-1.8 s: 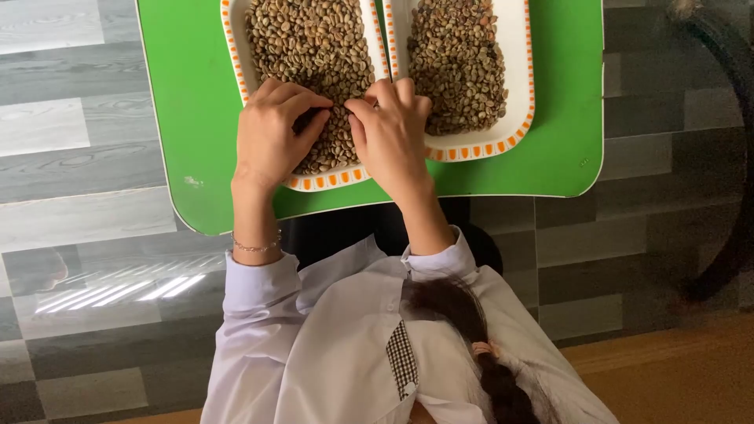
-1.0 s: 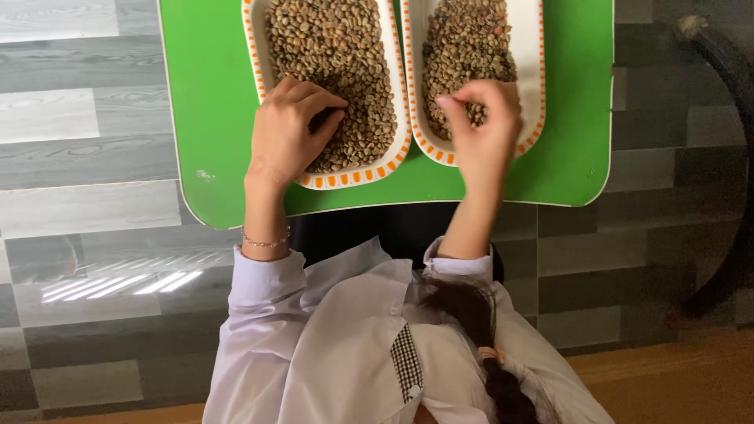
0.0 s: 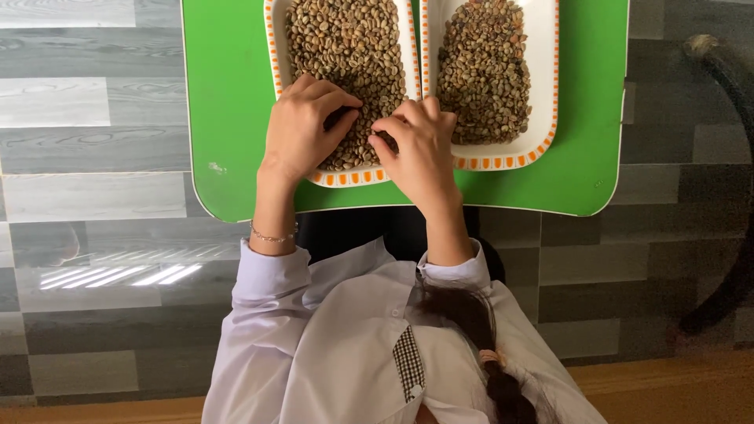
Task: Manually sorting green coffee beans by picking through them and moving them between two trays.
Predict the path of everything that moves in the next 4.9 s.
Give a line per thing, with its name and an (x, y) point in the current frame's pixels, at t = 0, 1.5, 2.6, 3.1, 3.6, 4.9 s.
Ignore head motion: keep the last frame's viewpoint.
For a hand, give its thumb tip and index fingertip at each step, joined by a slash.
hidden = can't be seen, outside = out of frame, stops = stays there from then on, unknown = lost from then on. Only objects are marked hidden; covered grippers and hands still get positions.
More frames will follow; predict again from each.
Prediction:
right hand: (371, 136)/(378, 128) (450, 92)/(453, 94) (398, 112)/(403, 106) (394, 106)/(400, 99) (393, 106)/(410, 104) (426, 96)/(443, 96)

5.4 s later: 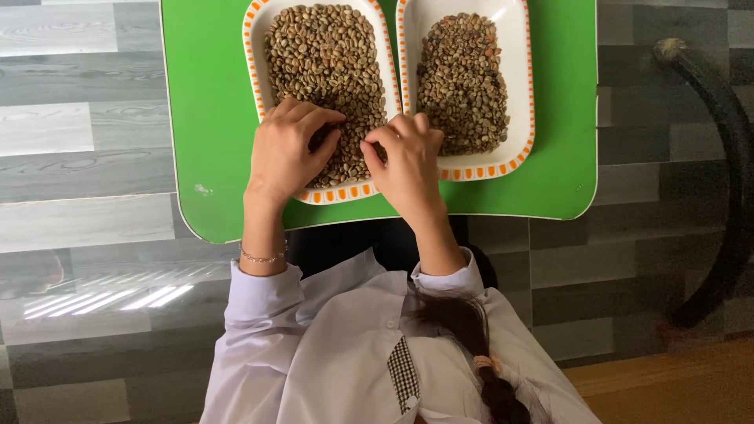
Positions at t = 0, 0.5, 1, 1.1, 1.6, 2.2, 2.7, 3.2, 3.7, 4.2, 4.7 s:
green coffee bean: (364, 141) (446, 115) (454, 117) (455, 115) (458, 113) (459, 114) (453, 120) (452, 120) (451, 119) (448, 126) (447, 126)
right hand: (363, 146)/(370, 144) (445, 119)/(447, 120) (450, 121)/(454, 121) (450, 120)/(456, 120) (453, 117)/(457, 117) (455, 118)/(460, 117) (451, 123)/(455, 124) (449, 123)/(454, 123) (447, 122)/(452, 124) (446, 129)/(449, 129) (445, 129)/(449, 128)

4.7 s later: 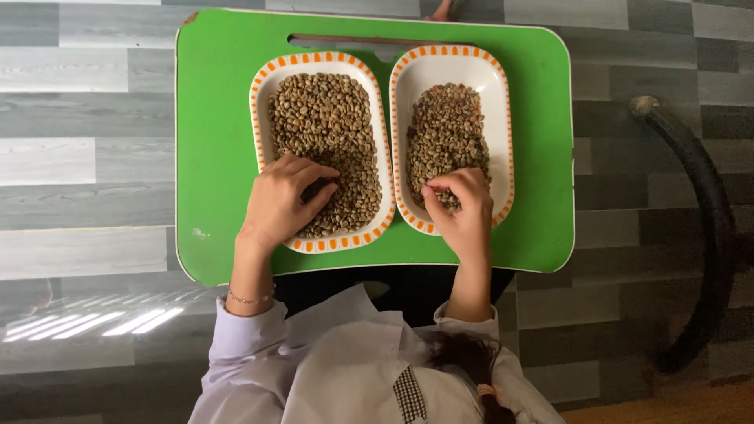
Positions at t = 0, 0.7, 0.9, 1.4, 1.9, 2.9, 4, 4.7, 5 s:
left hand: (332, 188)/(333, 177) (334, 189)/(333, 176) (334, 189)/(333, 176) (332, 186)/(333, 175) (333, 186)/(333, 176) (330, 186)/(333, 176) (336, 189)/(336, 179) (323, 174)/(330, 162) (305, 171)/(310, 160)
right hand: (425, 187)/(428, 187) (423, 189)/(422, 189) (380, 196)/(378, 188) (394, 186)/(391, 185) (419, 190)/(424, 194) (422, 186)/(421, 187) unknown

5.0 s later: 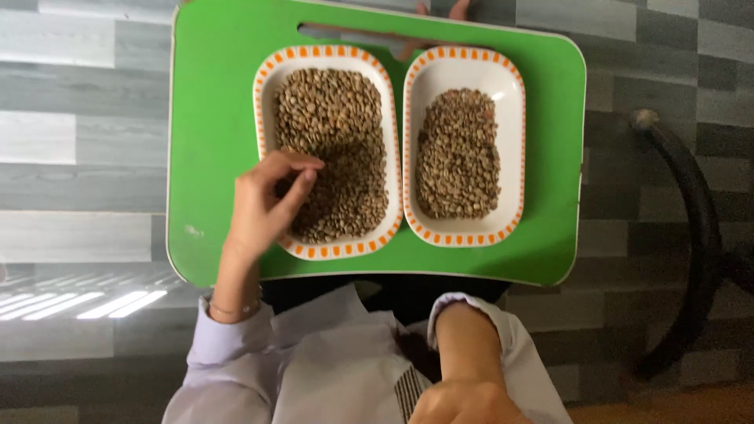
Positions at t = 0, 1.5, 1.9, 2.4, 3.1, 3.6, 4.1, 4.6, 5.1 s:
green coffee bean: hidden hidden hidden hidden hidden hidden (382, 200) (464, 176) hidden
left hand: (310, 176)/(316, 165) (340, 192)/(335, 177) (346, 205)/(338, 183) (342, 203)/(339, 183) (347, 206)/(342, 186) (346, 204)/(341, 184) (345, 200)/(340, 184) stops
right hand: outside (450, 181)/(450, 175) (370, 203)/(374, 187) (358, 201)/(361, 193) (459, 197)/(467, 192) (464, 196)/(465, 187) (380, 206)/(382, 204) (459, 179)/(468, 197) (368, 196)/(370, 192)

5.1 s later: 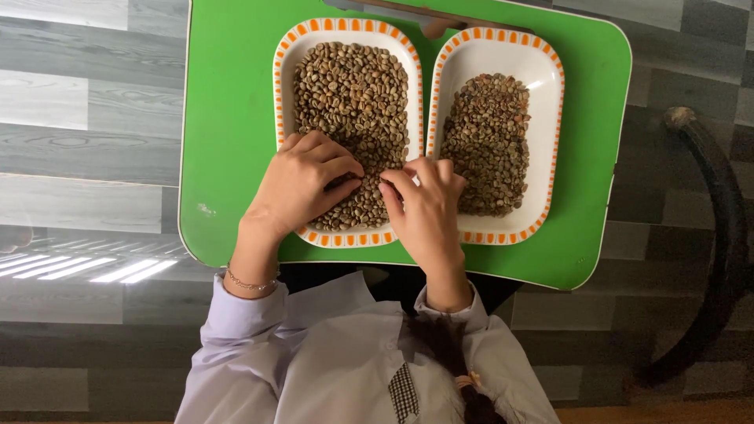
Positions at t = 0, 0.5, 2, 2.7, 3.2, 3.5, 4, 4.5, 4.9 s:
green coffee bean: hidden hidden hidden hidden hidden (387, 189) (471, 169) hidden hidden
right hand: (381, 183)/(383, 180) (438, 188)/(457, 176) (383, 185)/(388, 186) (415, 180)/(418, 181) (398, 193)/(398, 185) (386, 193)/(389, 191) (463, 181)/(473, 171) (389, 193)/(392, 195) (442, 175)/(449, 175)

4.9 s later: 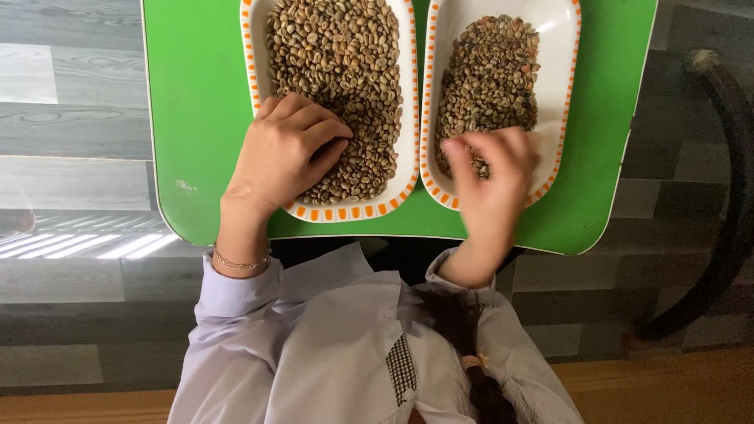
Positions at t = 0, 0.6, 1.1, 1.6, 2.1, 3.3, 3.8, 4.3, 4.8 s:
green coffee bean: hidden hidden hidden hidden hidden (387, 163) (409, 152) hidden hidden
right hand: (444, 141)/(452, 141) (364, 169)/(376, 160) (383, 155)/(387, 158) (415, 150)/(430, 143) (387, 162)/(389, 159) (387, 170)/(392, 163) (408, 156)/(401, 148) (421, 158)/(425, 144) (393, 168)/(405, 165)

